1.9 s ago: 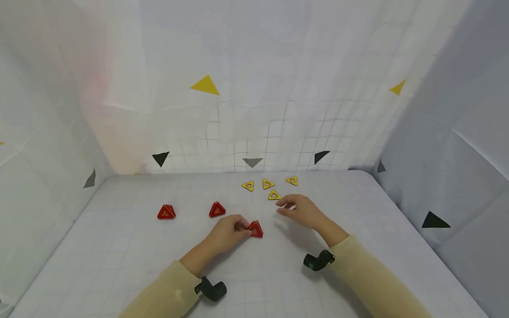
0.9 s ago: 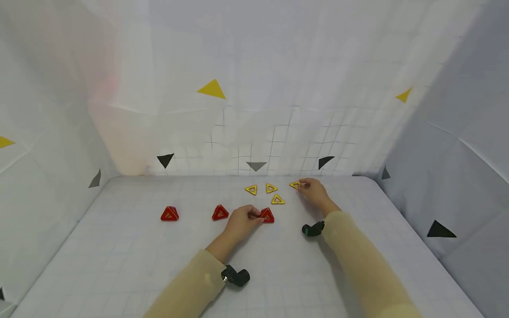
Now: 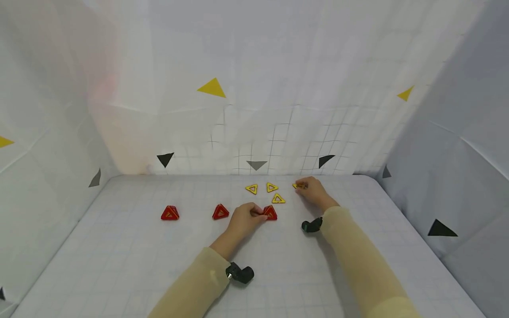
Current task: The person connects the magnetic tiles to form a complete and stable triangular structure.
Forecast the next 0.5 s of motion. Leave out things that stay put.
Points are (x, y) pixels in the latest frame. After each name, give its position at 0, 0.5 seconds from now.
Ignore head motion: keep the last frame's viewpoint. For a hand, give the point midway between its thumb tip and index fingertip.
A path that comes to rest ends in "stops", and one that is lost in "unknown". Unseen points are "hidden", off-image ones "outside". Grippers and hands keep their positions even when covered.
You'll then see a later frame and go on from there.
yellow and red triangular tile: (296, 185) (299, 197)
left hand: (270, 216) (263, 196)
right hand: (301, 187) (302, 199)

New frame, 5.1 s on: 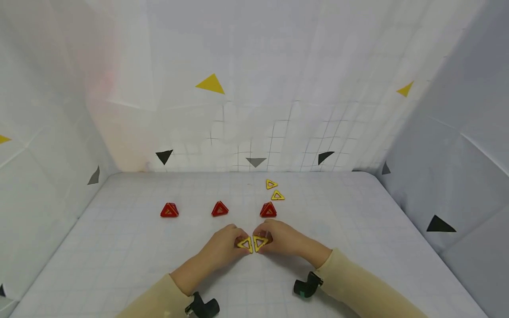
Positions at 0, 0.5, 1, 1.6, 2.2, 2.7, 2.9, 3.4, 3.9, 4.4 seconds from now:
yellow and red triangular tile: (278, 196) (278, 196) (278, 196) (278, 196) (278, 196) (278, 196) (277, 195) (277, 196) (282, 201) (290, 209)
right hand: (262, 244) (261, 244) (261, 243) (277, 224) (287, 202) (284, 195) (282, 194) (282, 196) (286, 201) (295, 209)

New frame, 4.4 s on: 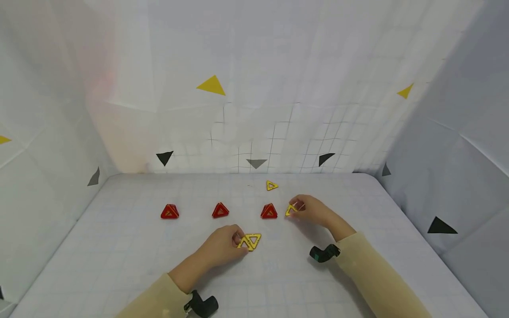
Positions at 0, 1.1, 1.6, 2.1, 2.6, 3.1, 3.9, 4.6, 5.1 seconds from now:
yellow and red triangular tile: (291, 210) (274, 238) (267, 241) (264, 241) (263, 241) (263, 241) (260, 236) stops
left hand: (252, 245) (252, 245) (252, 245) (251, 244) (251, 244) (250, 245) (252, 240) (256, 236) (256, 235)
right hand: (295, 211) (278, 239) (271, 241) (268, 242) (267, 242) (266, 242) (265, 237) (263, 233) (262, 234)

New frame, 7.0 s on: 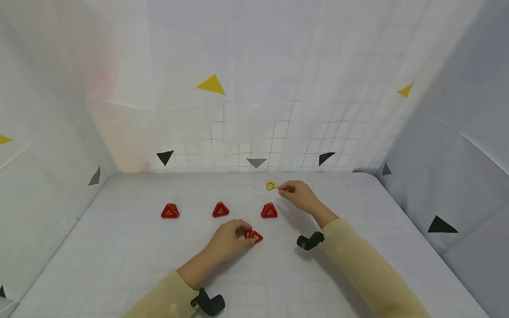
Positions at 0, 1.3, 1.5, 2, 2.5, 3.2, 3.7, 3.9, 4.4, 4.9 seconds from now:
yellow and red triangular tile: (250, 236) (252, 246) stops
yellow and red triangular tile: (272, 185) (271, 185) (272, 185) (278, 190) (283, 198) (277, 216) (272, 232) (269, 235) (264, 239) (262, 240)
right hand: (284, 192) (274, 186) (275, 187) (282, 191) (285, 200) (278, 218) (273, 235) (269, 239) (265, 243) (264, 244)

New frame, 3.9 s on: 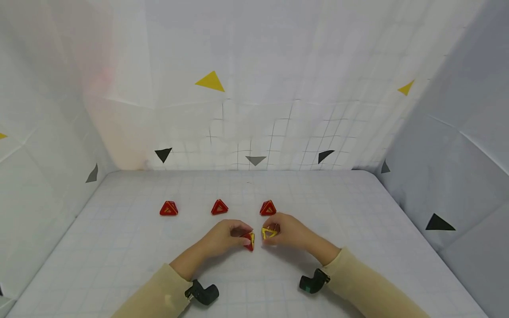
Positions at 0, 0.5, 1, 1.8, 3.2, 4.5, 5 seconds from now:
yellow and red triangular tile: (268, 233) (263, 237) (262, 238) (258, 241) (254, 238) (251, 240) (251, 240)
right hand: (268, 237) (265, 241) (263, 242) (263, 243) (257, 240) stops

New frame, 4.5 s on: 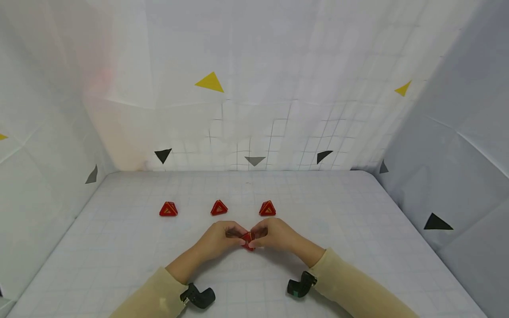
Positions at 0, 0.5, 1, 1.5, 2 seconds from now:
yellow and red triangular tile: (247, 237) (247, 237) (247, 237) (250, 238) (264, 238)
yellow and red triangular tile: (247, 242) (247, 242) (246, 241) (248, 243) (262, 241)
yellow and red triangular tile: (249, 240) (249, 240) (249, 241) (251, 242) (265, 242)
yellow and red triangular tile: (251, 239) (251, 240) (250, 239) (253, 241) (268, 240)
left hand: (252, 239) (251, 240) (248, 240) (249, 242) (238, 232)
right hand: (255, 241) (254, 240) (254, 240) (255, 238) (269, 236)

